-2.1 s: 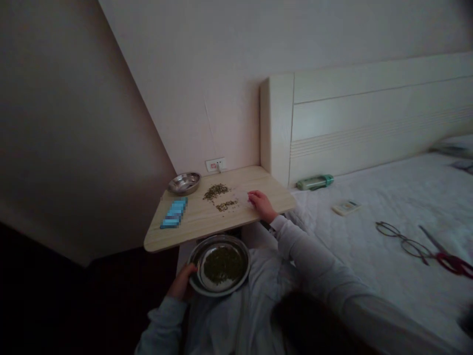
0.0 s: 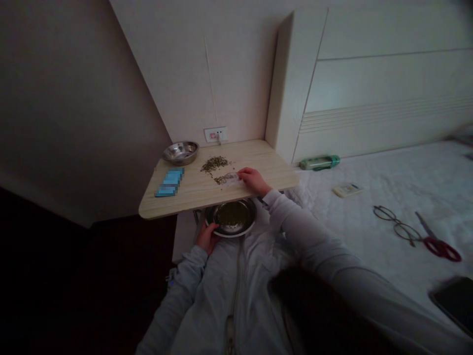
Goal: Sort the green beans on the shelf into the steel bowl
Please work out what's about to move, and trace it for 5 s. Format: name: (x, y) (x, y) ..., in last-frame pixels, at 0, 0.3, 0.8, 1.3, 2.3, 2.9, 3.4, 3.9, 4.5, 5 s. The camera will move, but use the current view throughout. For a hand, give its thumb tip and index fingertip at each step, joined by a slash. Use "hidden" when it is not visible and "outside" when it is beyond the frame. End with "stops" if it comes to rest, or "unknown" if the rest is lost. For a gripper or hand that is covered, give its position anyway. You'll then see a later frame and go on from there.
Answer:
clear plastic scraper: (232, 178) (228, 180) (225, 189) (240, 173) (238, 178) (242, 176) (239, 177) (236, 178) (234, 178) (231, 185)
right hand: (235, 174)/(236, 177) (232, 175)/(232, 177) (232, 183)/(228, 184) (243, 168)/(244, 169) (242, 170)/(243, 172) (250, 171)/(248, 173) (247, 173)/(244, 174) (244, 174)/(241, 175) (241, 176)/(239, 177) (237, 182)/(234, 181)

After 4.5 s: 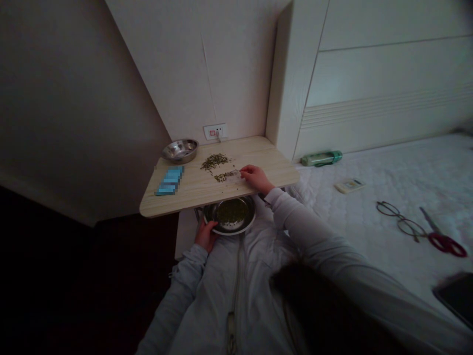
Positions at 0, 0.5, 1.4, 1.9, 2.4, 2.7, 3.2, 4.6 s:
clear plastic scraper: (234, 176) (231, 182) (233, 178) (232, 180) (230, 185) (230, 187) (230, 190) (244, 177)
right hand: (242, 174)/(239, 174) (238, 179)/(234, 178) (240, 175)/(238, 175) (239, 177)/(238, 177) (239, 179)/(236, 179) (238, 181)/(236, 182) (238, 184)/(235, 184) (249, 169)/(250, 172)

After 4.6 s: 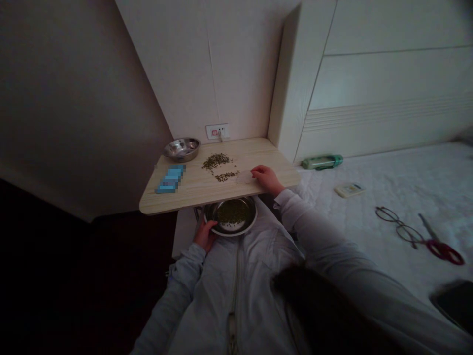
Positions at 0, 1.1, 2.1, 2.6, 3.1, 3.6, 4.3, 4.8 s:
clear plastic scraper: (245, 177) (239, 185) (235, 183) (242, 176) (247, 165) (254, 172) (240, 167) (232, 177)
right hand: (250, 170)/(251, 173) (247, 180)/(246, 181) (243, 182)/(243, 181) (248, 174)/(250, 172) (252, 163)/(254, 160) (261, 174)/(262, 173) (246, 171)/(248, 168) (239, 181)/(239, 182)

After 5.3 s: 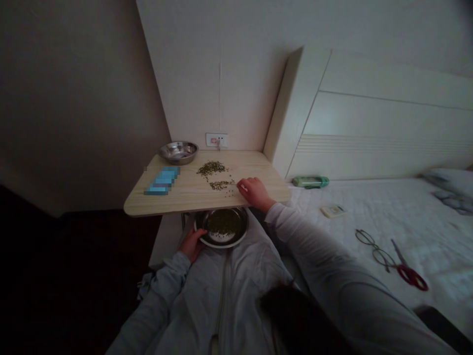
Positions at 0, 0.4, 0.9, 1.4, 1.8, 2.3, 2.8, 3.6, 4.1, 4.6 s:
clear plastic scraper: (233, 181) (241, 183) (235, 188) (234, 190) (231, 194) stops
right hand: (239, 187)/(238, 187) (246, 180)/(246, 181) (240, 184)/(240, 186) (242, 188)/(241, 189) (239, 191)/(238, 192) (240, 195)/(239, 195) (242, 194)/(242, 195) (242, 196)/(241, 196) (242, 194)/(241, 195) (238, 194)/(238, 194)

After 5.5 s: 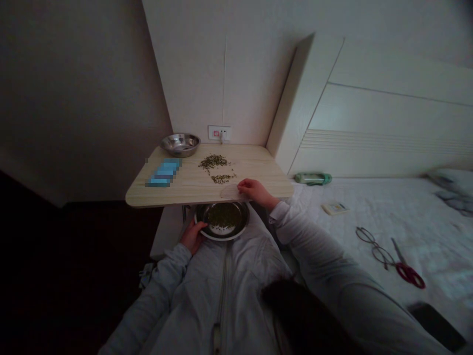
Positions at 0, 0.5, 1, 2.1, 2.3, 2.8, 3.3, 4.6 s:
steel bowl of mung beans: (221, 218) (222, 218) (221, 219) (214, 213) (213, 214) (213, 213) (210, 212) (214, 215)
clear plastic scraper: (230, 190) (231, 186) (224, 174) (216, 178) (210, 177) (207, 187) (193, 183) (223, 182)
small batch of mung beans: (221, 178) (221, 178) (221, 178) (217, 186) (215, 187) (215, 189) hidden (220, 188)
left hand: (208, 225)/(207, 211) (208, 225)/(207, 211) (208, 225)/(206, 212) (203, 223)/(199, 209) (202, 223)/(199, 209) (203, 223)/(198, 208) (201, 222)/(196, 208) (203, 223)/(200, 211)
right hand: (239, 189)/(238, 190) (239, 184)/(237, 185) (231, 176)/(227, 174) (224, 177)/(221, 176) (217, 177)/(213, 176) (216, 188)/(213, 188) (204, 181)/(200, 181) (232, 180)/(229, 178)

